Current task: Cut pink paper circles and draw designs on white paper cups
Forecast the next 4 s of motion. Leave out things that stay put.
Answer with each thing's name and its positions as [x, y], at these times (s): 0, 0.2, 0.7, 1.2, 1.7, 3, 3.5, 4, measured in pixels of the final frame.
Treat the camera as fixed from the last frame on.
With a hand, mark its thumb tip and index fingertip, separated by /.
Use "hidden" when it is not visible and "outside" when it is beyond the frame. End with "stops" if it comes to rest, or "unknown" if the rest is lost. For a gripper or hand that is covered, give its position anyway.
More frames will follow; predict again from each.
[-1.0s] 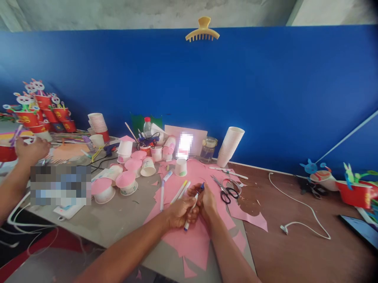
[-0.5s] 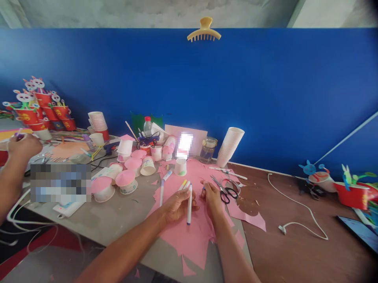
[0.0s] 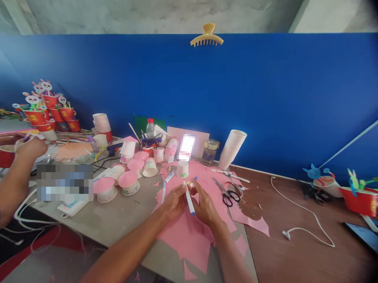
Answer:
white marker with blue end: [190, 200] [188, 197] [208, 188] [208, 189] [208, 188] [208, 192] [211, 193] [210, 187]
white paper cup with green print: [183, 168] [183, 168] [183, 168] [183, 168] [185, 167] [189, 188] [191, 191] [194, 194]
left hand: [187, 184]/[190, 187] [185, 182]/[188, 186] [181, 182]/[179, 179] [184, 174]/[178, 163] [188, 167]/[181, 158] [190, 194]/[188, 173] [185, 196]/[192, 177] [194, 205]/[195, 183]
right hand: [193, 197]/[191, 179] [186, 200]/[186, 180] [204, 188]/[202, 179] [203, 188]/[201, 181] [202, 186]/[201, 181] [201, 190]/[201, 184] [208, 192]/[208, 181] [206, 185]/[203, 187]

